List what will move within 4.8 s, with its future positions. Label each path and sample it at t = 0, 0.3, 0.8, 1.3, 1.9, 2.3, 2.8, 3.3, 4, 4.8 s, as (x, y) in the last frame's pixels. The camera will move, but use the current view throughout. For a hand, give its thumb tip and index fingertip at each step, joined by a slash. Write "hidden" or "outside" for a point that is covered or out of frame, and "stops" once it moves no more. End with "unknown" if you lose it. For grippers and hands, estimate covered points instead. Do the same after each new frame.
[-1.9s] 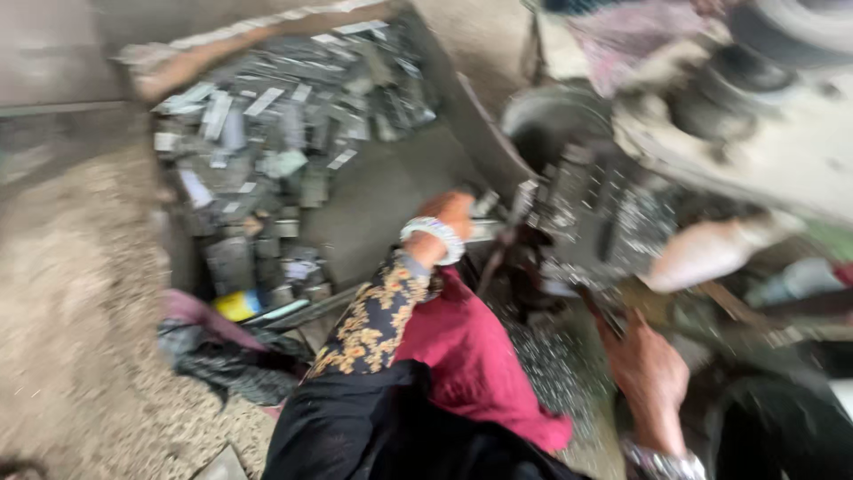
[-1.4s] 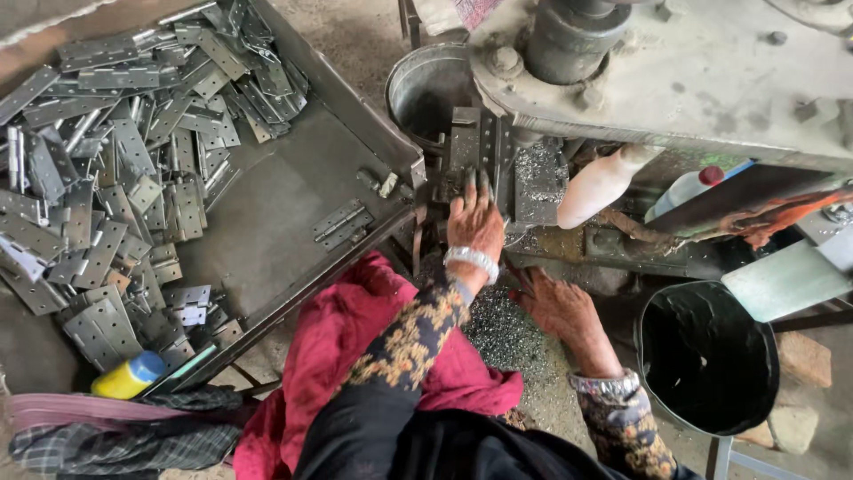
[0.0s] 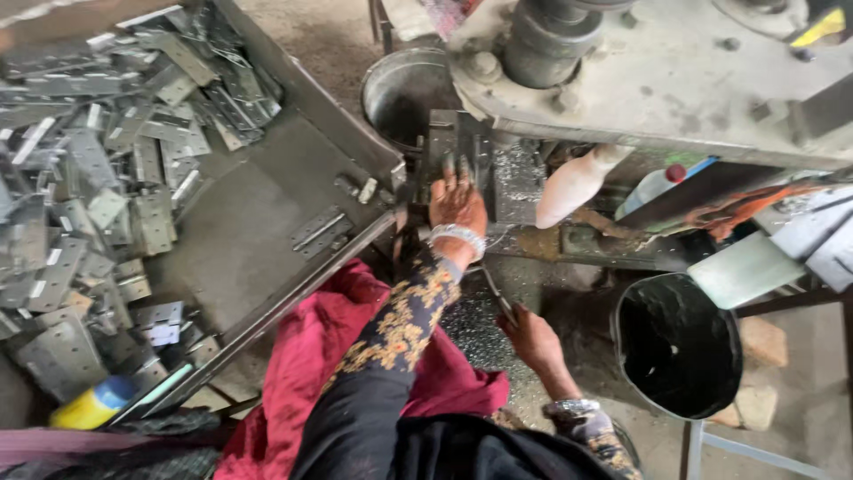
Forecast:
small steel hinge: (461, 163) (462, 154) (475, 219) (470, 203) (462, 182) (459, 171) (460, 156) hidden hidden hidden
small steel hinge: (321, 232) (321, 232) (321, 232) (321, 232) (321, 232) (321, 232) (321, 232) (321, 232) (325, 218) (464, 197)
metal machine lever handle: (498, 296) (501, 287) (505, 279) (504, 275) (500, 303) (500, 299) (502, 293) (502, 293) (503, 270) (506, 278)
left hand: (476, 185)/(469, 160) (475, 181)/(470, 163) (466, 234)/(473, 214) (485, 222)/(476, 211) (481, 207)/(467, 183) (479, 198)/(469, 179) (480, 188)/(475, 169) (452, 210)/(447, 192) (330, 226)/(309, 209) (489, 234)/(472, 206)
right hand: (491, 304)/(507, 299) (496, 302)/(516, 294) (515, 263)/(529, 249) (511, 268)/(525, 262) (491, 317)/(508, 312) (493, 309)/(511, 308) (493, 305)/(518, 309) (508, 303)/(523, 288) (521, 270)/(535, 270) (501, 290)/(519, 268)

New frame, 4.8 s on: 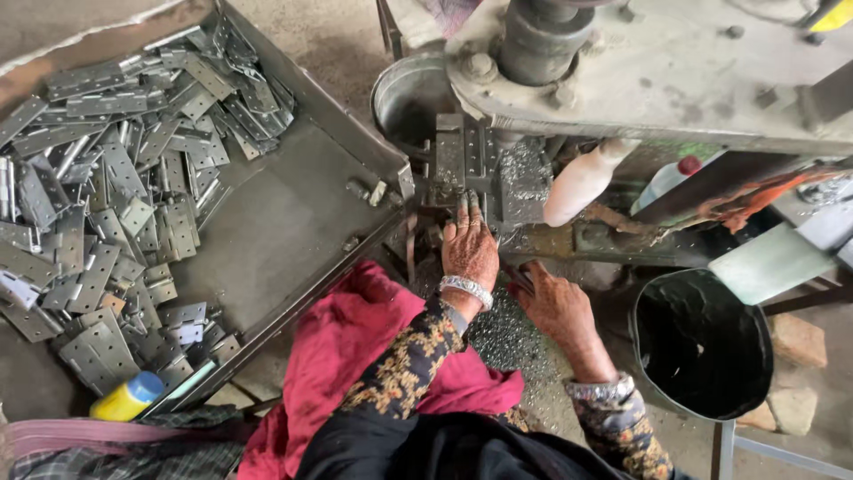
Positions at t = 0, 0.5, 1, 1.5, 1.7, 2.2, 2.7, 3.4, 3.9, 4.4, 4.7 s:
small steel hinge: (473, 197) (470, 184) (471, 177) (468, 168) (468, 166) (468, 158) (487, 183) (515, 220) (475, 196) (474, 184) (473, 184)
metal machine lever handle: (517, 276) (513, 299) (511, 297) (516, 287) (514, 303) (515, 302) (519, 285) (517, 284) (514, 280) (515, 289) (513, 294)
left hand: (498, 233)/(482, 206) (494, 210)/(475, 187) (487, 215)/(480, 200) (483, 195)/(477, 178) (485, 193)/(481, 167) (490, 181)/(483, 158) (516, 202)/(519, 185) (500, 219)/(494, 205) (489, 235)/(481, 232) (485, 215)/(478, 203) (485, 219)/(480, 213)
right hand: (512, 288)/(530, 266) (507, 309)/(524, 303) (509, 312)/(523, 313) (509, 306)/(530, 308) (505, 311)/(520, 306) (507, 317)/(524, 310) (525, 277)/(539, 262) (529, 276)/(540, 265) (527, 280)/(534, 269) (510, 296)/(531, 304) (510, 294)/(527, 301)

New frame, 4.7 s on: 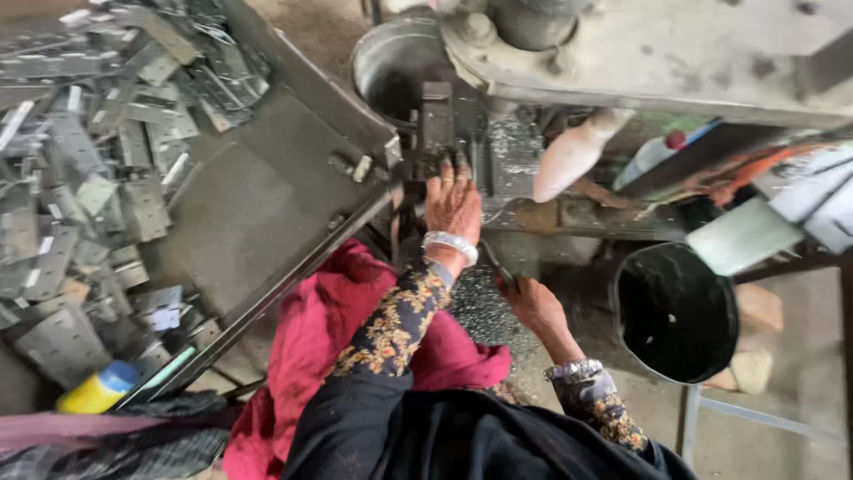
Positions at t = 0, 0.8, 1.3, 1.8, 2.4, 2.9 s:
small steel hinge: (460, 157) (457, 150) (454, 135) (452, 127) hidden hidden
metal machine lever handle: (498, 269) (497, 270) (492, 258) (499, 255) (502, 252) (529, 226)
pink cloth: (344, 324) (344, 324) (344, 324) (344, 324) (344, 324) (364, 350)
left hand: (472, 194)/(466, 187) (471, 179)/(466, 154) (470, 164)/(464, 142) (470, 156)/(464, 137) (352, 254)/(339, 226) (363, 457)/(330, 395)
right hand: (496, 269)/(513, 276) (495, 278)/(510, 284) (495, 272)/(515, 285) (494, 268)/(518, 272) (501, 306)/(506, 280) (502, 330)/(490, 318)

